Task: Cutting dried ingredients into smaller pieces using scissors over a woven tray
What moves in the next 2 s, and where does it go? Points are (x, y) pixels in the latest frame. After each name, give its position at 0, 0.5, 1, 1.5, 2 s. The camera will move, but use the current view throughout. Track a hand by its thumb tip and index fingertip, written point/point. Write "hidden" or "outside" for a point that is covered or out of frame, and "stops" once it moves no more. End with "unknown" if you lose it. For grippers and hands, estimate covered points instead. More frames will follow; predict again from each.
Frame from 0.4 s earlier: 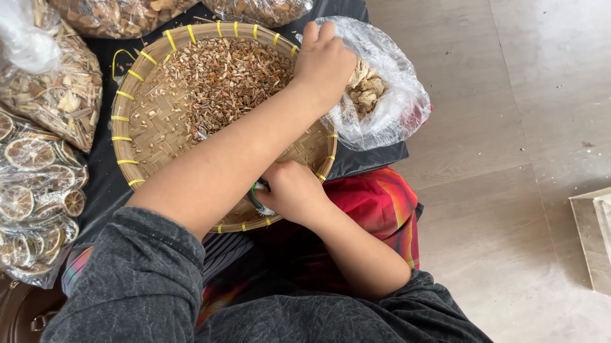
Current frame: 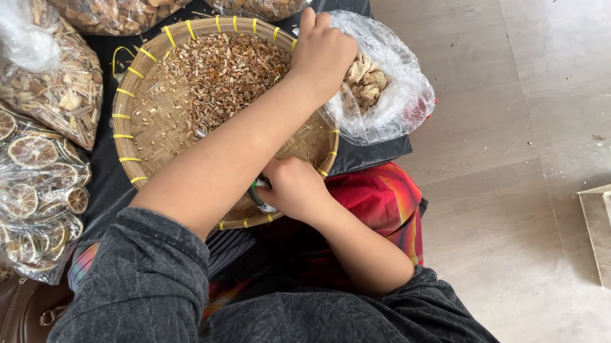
black and green handled scissors: (258, 186) (251, 170) (252, 168) (251, 168) (257, 148)
pale dried root slice: hidden (306, 66) (341, 58) (337, 67) (201, 124)
left hand: (321, 56)/(335, 67) (296, 67)/(314, 51) (333, 63)/(346, 57) (336, 71)/(338, 67) (202, 133)/(202, 132)
right hand: (265, 187)/(271, 176) (238, 188)/(250, 165) (236, 184)/(250, 169) (238, 183)/(246, 174) (239, 168)/(245, 151)

